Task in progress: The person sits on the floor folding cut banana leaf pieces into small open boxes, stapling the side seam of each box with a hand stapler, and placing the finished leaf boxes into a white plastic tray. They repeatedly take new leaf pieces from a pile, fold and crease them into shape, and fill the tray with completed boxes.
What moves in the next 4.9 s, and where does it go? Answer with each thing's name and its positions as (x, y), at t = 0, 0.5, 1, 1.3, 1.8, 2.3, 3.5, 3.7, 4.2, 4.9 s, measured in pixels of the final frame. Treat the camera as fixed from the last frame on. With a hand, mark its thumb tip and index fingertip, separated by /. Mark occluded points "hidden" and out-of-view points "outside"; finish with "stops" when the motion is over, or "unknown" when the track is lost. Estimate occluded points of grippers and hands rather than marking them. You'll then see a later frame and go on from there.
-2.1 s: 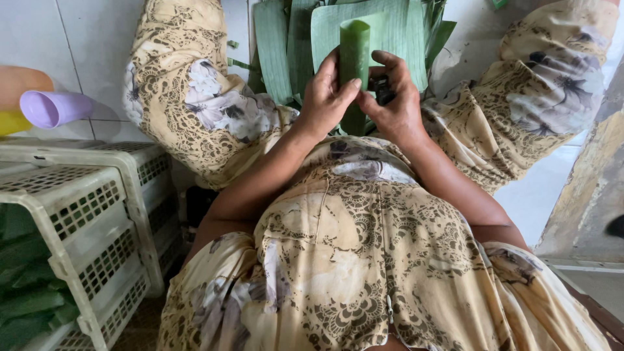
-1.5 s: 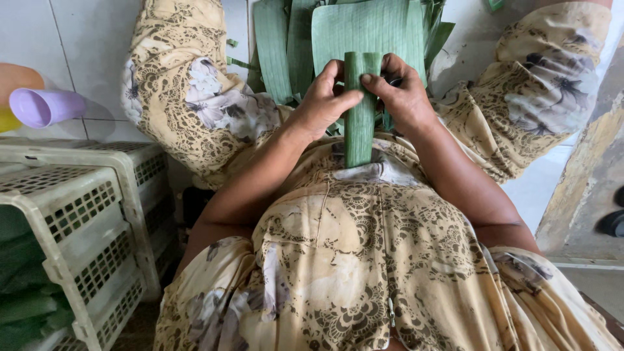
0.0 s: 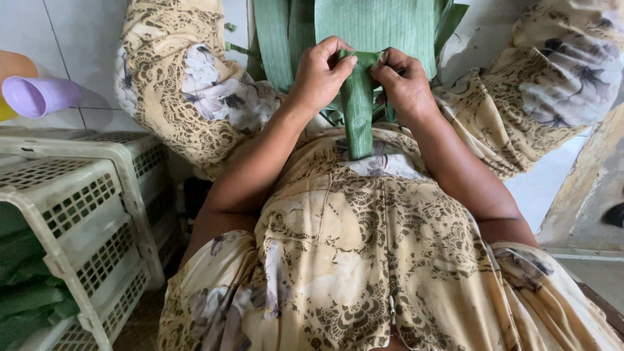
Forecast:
rolled banana leaf packet: (358, 103) (363, 113) (368, 108) (365, 114) (365, 116) (349, 97) (334, 126) (338, 115) (369, 47) (366, 110)
small teal hand stapler: (389, 105) (389, 94) (404, 86) (402, 92) (401, 85) (392, 107) (369, 107) (394, 86) (405, 98) (409, 101)
left hand: (355, 56)/(351, 56) (352, 76)/(354, 67) (349, 69)/(356, 64) (355, 74)/(362, 72) (369, 77)/(363, 77) (348, 49)/(367, 63) (351, 88)/(348, 92) (353, 78)/(359, 86) (375, 71)/(371, 40) (363, 86)/(368, 80)
right hand: (371, 67)/(373, 69) (361, 87)/(371, 67) (377, 78)/(379, 76) (374, 83)/(378, 80) (378, 74)/(384, 68) (386, 75)/(385, 74) (354, 112)/(368, 91) (378, 89)/(383, 61) (383, 102)/(394, 71) (386, 85)/(390, 82)

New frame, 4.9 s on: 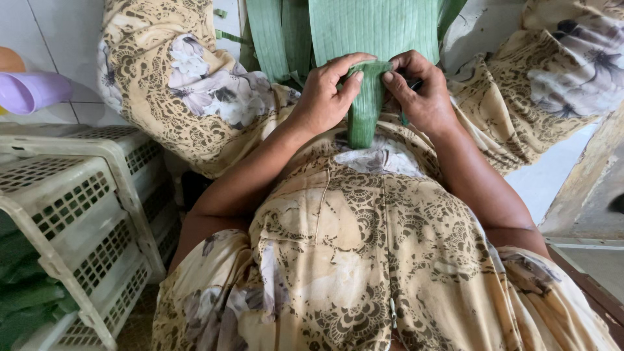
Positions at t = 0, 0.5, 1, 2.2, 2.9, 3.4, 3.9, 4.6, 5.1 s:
rolled banana leaf packet: (365, 103) (360, 121) (366, 116) (343, 106) (334, 119) (313, 70) hidden hidden hidden
small teal hand stapler: (410, 94) (396, 106) (400, 101) (378, 98) (365, 94) (422, 41) (407, 47) (391, 53) (383, 60)
narrow banana leaf strip: (266, 37) (266, 37) (266, 37) (266, 37) (266, 37) (266, 37) (266, 37) (266, 37) (293, 36)
left hand: (361, 78)/(366, 72) (353, 95)/(361, 90) (366, 102)/(355, 82) (351, 68)/(348, 75) (352, 80)/(349, 80) (293, 46)/(316, 39) outside (242, 5)/outside outside
right hand: (386, 77)/(390, 73) (374, 99)/(376, 85) (376, 97)/(378, 88) (361, 105)/(371, 68) (353, 106)/(371, 82) (411, 42)/(412, 37) (391, 50)/(404, 39) (379, 54)/(385, 25) (370, 60)/(374, 33)

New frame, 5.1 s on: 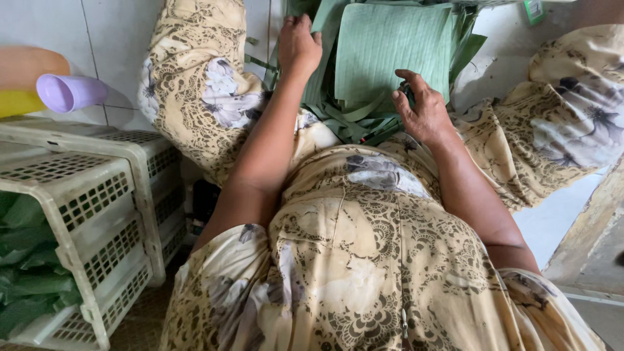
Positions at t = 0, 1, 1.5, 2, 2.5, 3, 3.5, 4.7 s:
small teal hand stapler: (407, 94) hidden hidden hidden hidden (415, 87) (391, 112) (413, 91)
narrow banana leaf strip: (326, 64) (377, 68) (386, 75) (381, 73) (370, 88) (384, 61) (368, 76) (384, 91)
small banana leaf roll: hidden hidden hidden hidden (374, 70) (376, 87) (364, 93) (384, 84)
left hand: (319, 24)/(310, 16) (368, 49)/(377, 43) (382, 55)/(386, 51) (374, 47)/(381, 38) (365, 55)/(361, 57) (372, 66)/(379, 64) (360, 71)/(374, 57) (332, 40)/(316, 28)

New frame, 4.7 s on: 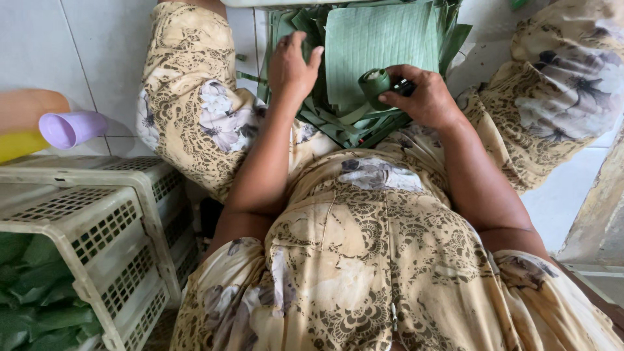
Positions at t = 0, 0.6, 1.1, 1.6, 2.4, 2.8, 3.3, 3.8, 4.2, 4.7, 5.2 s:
small teal hand stapler: (403, 88) (411, 92) (405, 86) (403, 102) (407, 120) (402, 99) (394, 134) (404, 116) (399, 122) (410, 110) (380, 126)
narrow banana leaf strip: (374, 91) (382, 68) hidden hidden hidden hidden hidden hidden hidden hidden hidden
small banana leaf roll: (373, 84) (383, 63) hidden hidden hidden hidden hidden hidden hidden hidden hidden
wide banana leaf sheet: (380, 49) (363, 67) (385, 91) (395, 99) (391, 147) (376, 167) (361, 180) (366, 173) (373, 176) (378, 172) (362, 174)
left hand: (319, 47)/(302, 37) (330, 57)/(338, 48) (378, 88)/(375, 70) (373, 89)/(370, 65) (372, 96)/(370, 72) (366, 101)/(368, 94) (350, 111)/(353, 105) (349, 104)/(355, 98) (364, 106)/(367, 99) (369, 97)/(378, 101) (357, 96)/(369, 104)
right hand: (382, 100)/(387, 75) (392, 68)/(397, 59) (382, 85)/(384, 78) (396, 99)/(389, 68) (386, 111)/(392, 90) (377, 94)/(384, 91) (374, 105)/(372, 104) (376, 111)/(377, 105) (379, 113)/(380, 107) (388, 99)/(392, 100) (374, 132)/(375, 110)

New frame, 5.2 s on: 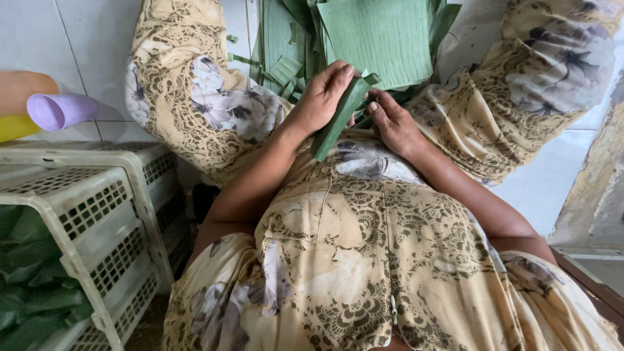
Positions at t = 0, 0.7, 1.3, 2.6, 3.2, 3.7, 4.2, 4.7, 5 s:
small teal hand stapler: (371, 105) (373, 110) (373, 105) (410, 101) (384, 117) (391, 115) (392, 98) (378, 124) (375, 108)
wide banana leaf sheet: (340, 117) (337, 132) (333, 127) (367, 112) (357, 133) (361, 132) (354, 122) (350, 108) (344, 114)
left hand: (345, 71)/(358, 81) (366, 91)/(356, 89) (355, 84)/(351, 90) (367, 88)/(365, 88) (347, 108)/(353, 100) (363, 119)/(352, 105) (361, 94)/(356, 90) (346, 73)/(358, 82) (351, 82)/(351, 91)
right hand: (364, 110)/(366, 90) (359, 122)/(372, 90) (362, 110)/(368, 79) (387, 87)/(391, 79) (366, 112)/(367, 100) (372, 111)/(374, 104) (368, 95)/(373, 88) (375, 98)/(369, 88) (362, 119)/(370, 80)

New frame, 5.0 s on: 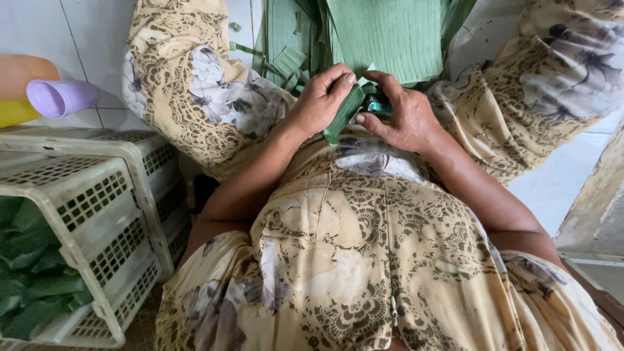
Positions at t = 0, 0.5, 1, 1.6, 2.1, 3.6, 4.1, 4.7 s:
small teal hand stapler: (377, 105) (366, 102) (370, 96) (383, 74) (391, 70) (362, 55) outside hidden
wide banana leaf sheet: (345, 110) (340, 121) (335, 103) hidden hidden hidden hidden hidden
narrow banana leaf strip: hidden hidden hidden hidden hidden (333, 23) (309, 29) (311, 31)
left hand: (353, 78)/(353, 87) (359, 87)/(354, 87) (338, 68)/(342, 74) (9, 158)/(5, 141) (286, 23)/(258, 3) (323, 19)/(326, 17) (304, 14)/(315, 7) (300, 22)/(309, 4)
right hand: (363, 117)/(373, 76) (356, 115)/(371, 89) (358, 104)/(371, 79) (370, 83)/(381, 63) (384, 72)/(388, 39) (349, 55)/(354, 25) outside outside

